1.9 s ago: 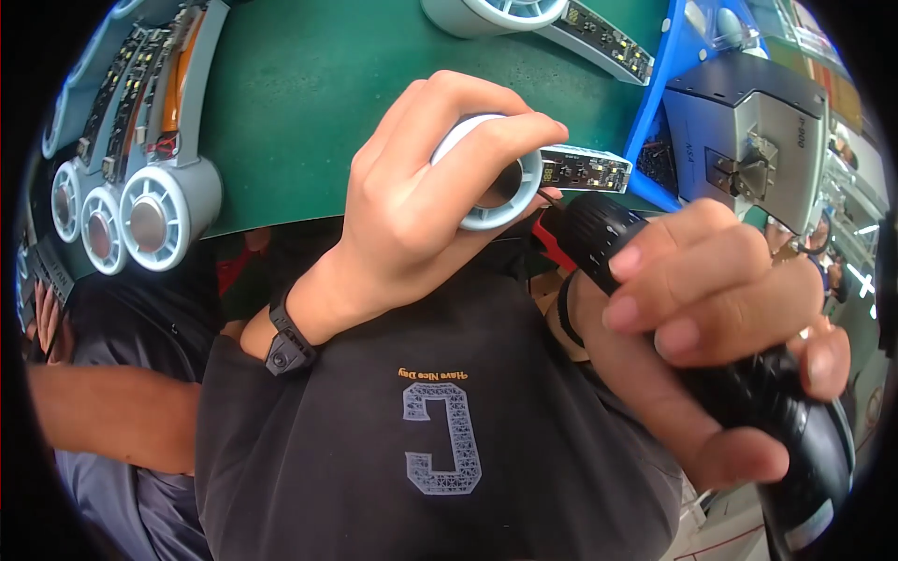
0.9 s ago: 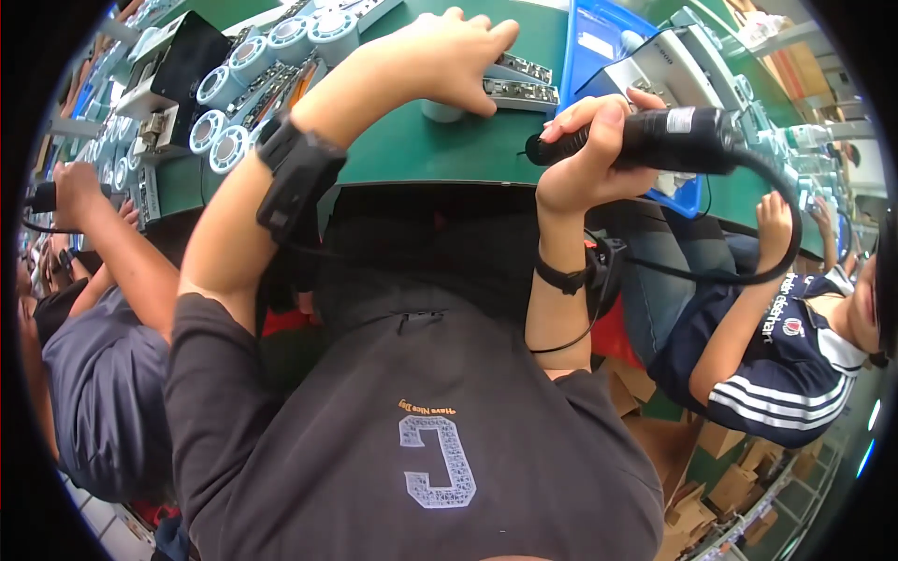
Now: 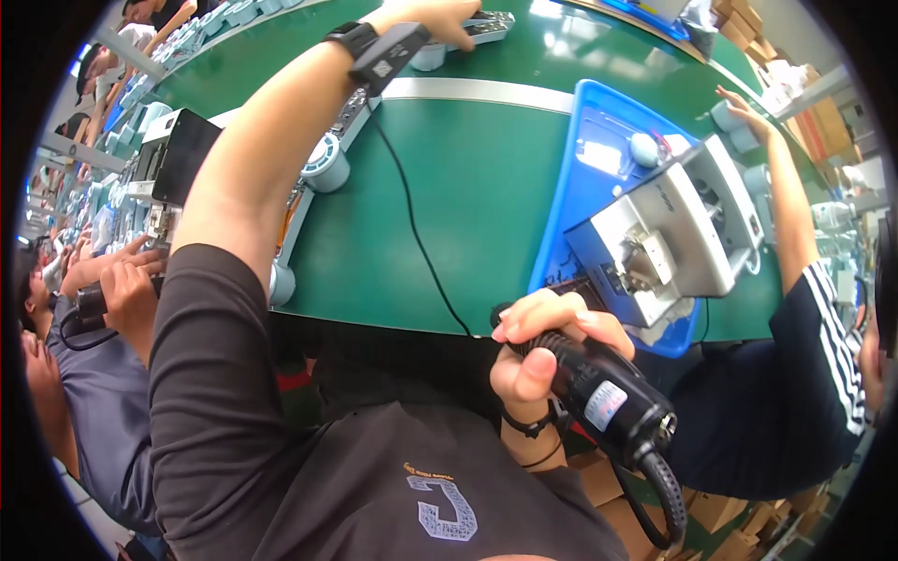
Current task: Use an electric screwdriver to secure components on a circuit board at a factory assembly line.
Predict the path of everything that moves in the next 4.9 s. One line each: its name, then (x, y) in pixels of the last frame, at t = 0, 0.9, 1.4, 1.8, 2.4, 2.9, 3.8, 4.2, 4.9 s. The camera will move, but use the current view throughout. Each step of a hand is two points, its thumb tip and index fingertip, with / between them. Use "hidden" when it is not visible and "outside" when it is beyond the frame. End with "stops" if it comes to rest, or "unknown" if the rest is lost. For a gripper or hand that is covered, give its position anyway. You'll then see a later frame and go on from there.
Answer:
black electric screwdriver: (589, 381) (615, 302) (574, 356) (572, 342) (755, 359) (690, 320) (581, 332) (578, 327) (677, 259)
light blue handheld fan: (334, 146) (365, 140) (422, 245) (443, 280) (463, 280) (447, 279) (440, 279) (440, 272) (441, 270)
left hand: (468, 47)/(473, 9) (370, 169)/(378, 139) (415, 276)/(429, 245) (434, 311)/(450, 279) (455, 309)/(462, 292) (443, 308)/(451, 289) (446, 310)/(455, 285) (442, 303)/(453, 276) (446, 301)/(457, 274)
right hand: (532, 361)/(597, 309) (624, 281)/(631, 232) (589, 423)/(639, 314) (576, 423)/(621, 286) (818, 422)/(814, 330) (776, 391)/(746, 303) (621, 414)/(600, 258) (631, 414)/(616, 256) (779, 229)/(716, 186)

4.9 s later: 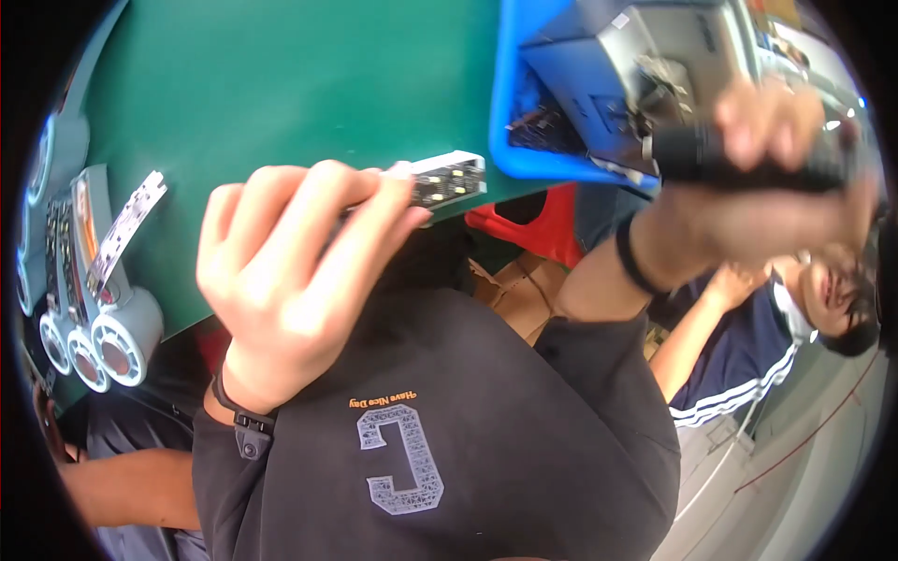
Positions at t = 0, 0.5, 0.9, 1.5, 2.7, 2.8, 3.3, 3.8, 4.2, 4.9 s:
black electric screwdriver: (751, 157) (676, 343) (669, 322) (763, 322) (602, 386) (601, 390) (622, 392) (698, 301) (709, 305) (733, 371)
light blue handheld fan: (386, 194) (399, 204) (387, 198) (359, 203) (383, 224) (382, 222) (370, 224) (364, 222) (330, 228) (330, 221)
left hand: (383, 215)/(397, 173) (396, 218)/(409, 175) (385, 218)/(399, 176) (373, 216)/(375, 189) (388, 225)/(355, 164) (385, 225)/(357, 160) (388, 220)/(354, 171) (372, 229)/(333, 188) (332, 232)/(291, 197) (330, 221)/(301, 193)
right hand: (874, 224)/(826, 120) (746, 475)/(800, 321) (725, 481)/(782, 309) (798, 418)/(837, 321) outside/(818, 471) unknown

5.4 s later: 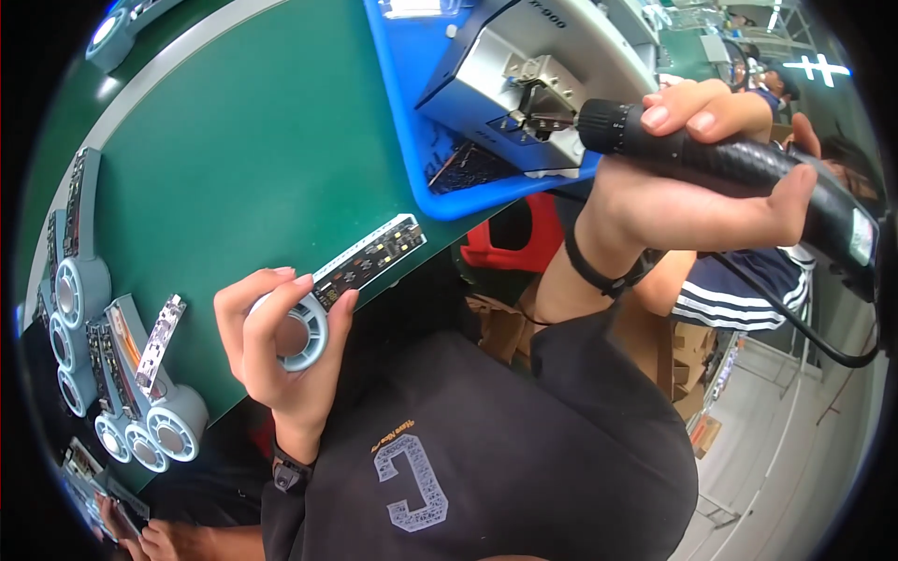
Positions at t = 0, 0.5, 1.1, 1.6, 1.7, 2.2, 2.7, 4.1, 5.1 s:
black electric screwdriver: (730, 168) (688, 109) (534, 357) (527, 352) (518, 358) (497, 411) (646, 428) (490, 231) (439, 214)
light blue handheld fan: (334, 288) (344, 288) (336, 293) (338, 289) (339, 290) (331, 290) (346, 282) (287, 212) (259, 236)
light blue handheld fan with orange battery: (154, 381) (154, 381) (154, 381) (154, 381) (154, 381) (154, 381) (154, 381) (154, 381) (175, 390)
left hand: (346, 294)/(306, 278) (364, 294)/(317, 277) (373, 288)/(328, 263) (375, 283)/(334, 259) (373, 283)/(335, 259) (369, 278)/(334, 258) (344, 290)/(319, 254) (275, 256)/(289, 208) (210, 379)/(178, 358)
right hand: (820, 213)/(786, 98) (829, 159)/(762, 53) (689, 531)/(688, 341) (704, 527)/(626, 374) (692, 533)/(591, 402) (603, 560)/(549, 410) (544, 497)/(590, 318) (531, 339)/(525, 151) (475, 198)/(444, 18)

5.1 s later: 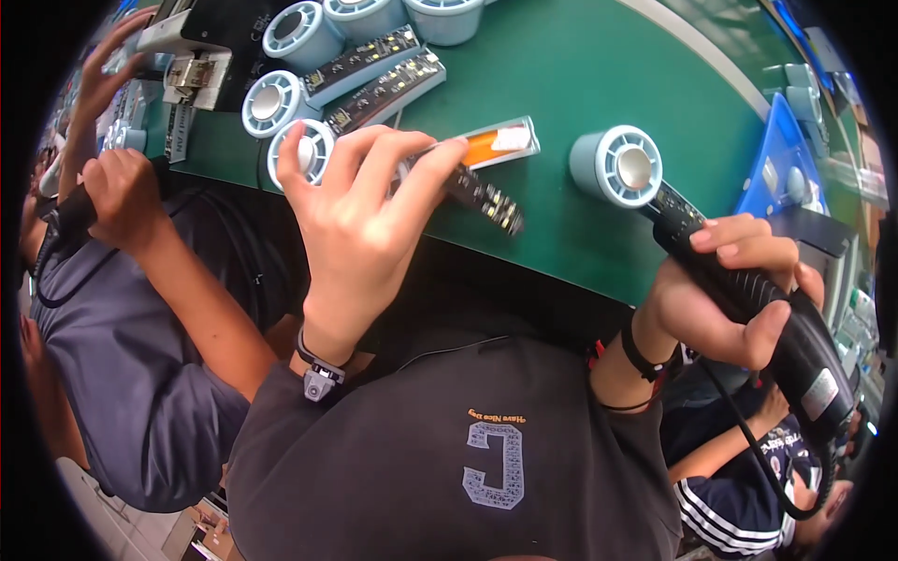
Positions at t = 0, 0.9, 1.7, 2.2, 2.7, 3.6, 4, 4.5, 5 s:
black electric screwdriver: (751, 302) (711, 373) (710, 343) (688, 316) (689, 311) (676, 315) (673, 313) (682, 316) (701, 307)
light blue handheld fan with orange battery: (442, 160) (593, 271) (591, 281) (591, 277) (593, 271) (586, 268) stops
left hand: (431, 189)/(448, 147) (553, 282)/(604, 250) (566, 274)/(597, 253) (568, 289)/(611, 258) (576, 265)/(628, 262) (556, 262)/(625, 248) (548, 260)/(617, 244) (548, 258)/(606, 238) (545, 258)/(595, 232)
right hand: (781, 314)/(821, 239) (642, 335)/(690, 326) (648, 311)/(675, 285) (664, 281)/(673, 270) (663, 273)/(671, 255) (654, 279)/(654, 262) (646, 283)/(652, 273) (643, 278)/(656, 275) (644, 290)/(661, 291)

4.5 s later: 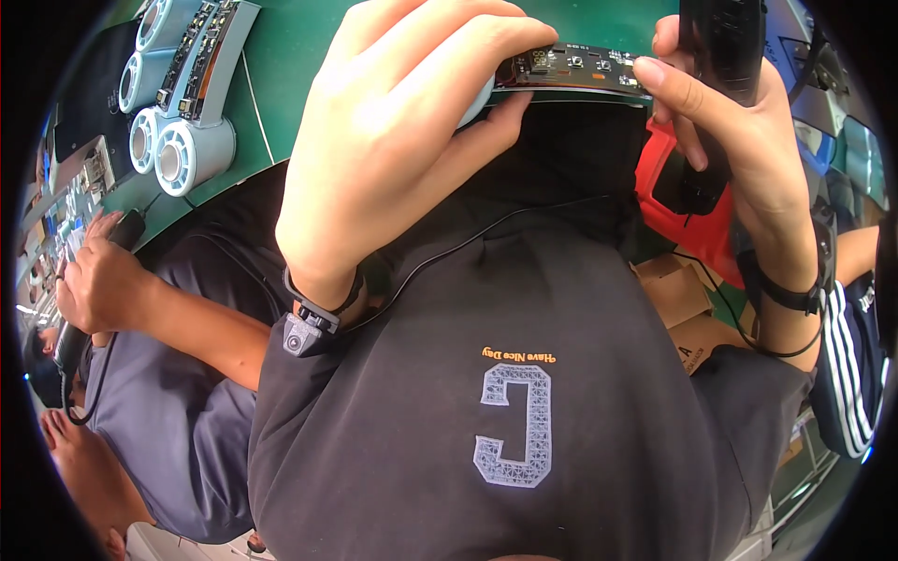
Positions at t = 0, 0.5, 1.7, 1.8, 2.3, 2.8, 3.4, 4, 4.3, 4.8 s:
black electric screwdriver: (718, 87) (736, 65) (682, 23) (771, 57) (857, 195) (832, 242) (818, 233) hidden hidden (859, 212)
light blue handheld fan with orange battery: (522, 76) (522, 69) (534, 66) (528, 72) (546, 60) (541, 73) (552, 78) (541, 71) (540, 65) (549, 78)
left hand: (469, 81)/(519, 6) (468, 84)/(499, 9) (510, 82)/(531, 42) (501, 82)/(522, 41) (530, 89)/(581, 36) (524, 100)/(575, 46) (547, 109)/(590, 59) (547, 101)/(569, 56) (539, 96)/(565, 45) (539, 105)/(574, 51)
right hand: (629, 50)/(650, 46) (645, 70)/(670, 65) (686, 62)/(691, 50) (717, 44)/(708, 27) unknown

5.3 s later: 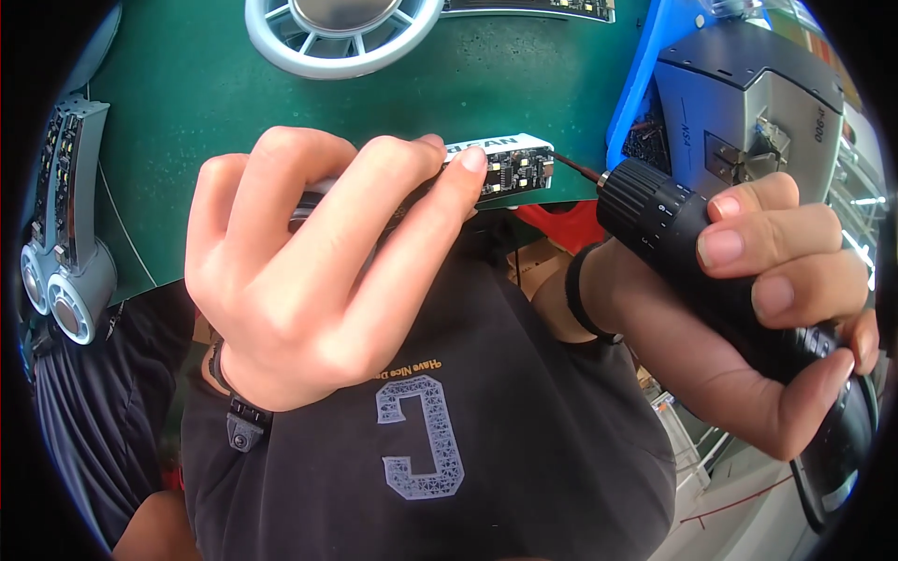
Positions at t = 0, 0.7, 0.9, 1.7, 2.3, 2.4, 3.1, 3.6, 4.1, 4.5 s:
black electric screwdriver: (744, 309) (834, 327) (846, 270) (714, 352) (748, 334) (754, 367) (814, 197) (680, 350) (575, 363) (636, 326)
light blue handheld fan with orange battery: (428, 180) (427, 175) (438, 169) (419, 168) (437, 173) (445, 172) (421, 162) (401, 173) (417, 178) (390, 156)
left hand: (421, 202)/(466, 153) (425, 201)/(461, 162) (429, 198)/(469, 157) (402, 183)/(456, 141) (413, 190)/(470, 148) (421, 192)/(480, 149) (403, 179)/(455, 144) (412, 180)/(370, 101) (409, 186)/(386, 120) (402, 170)/(371, 109)
right hand: (826, 415)/(865, 326) (858, 394)/(862, 352) (877, 332)/(862, 290) (782, 450)/(822, 384) (813, 364)/(849, 309) (797, 384)/(837, 330) (869, 299)/(858, 259) (771, 528)/(822, 482) (763, 450)/(845, 255) (757, 326)/(745, 77)

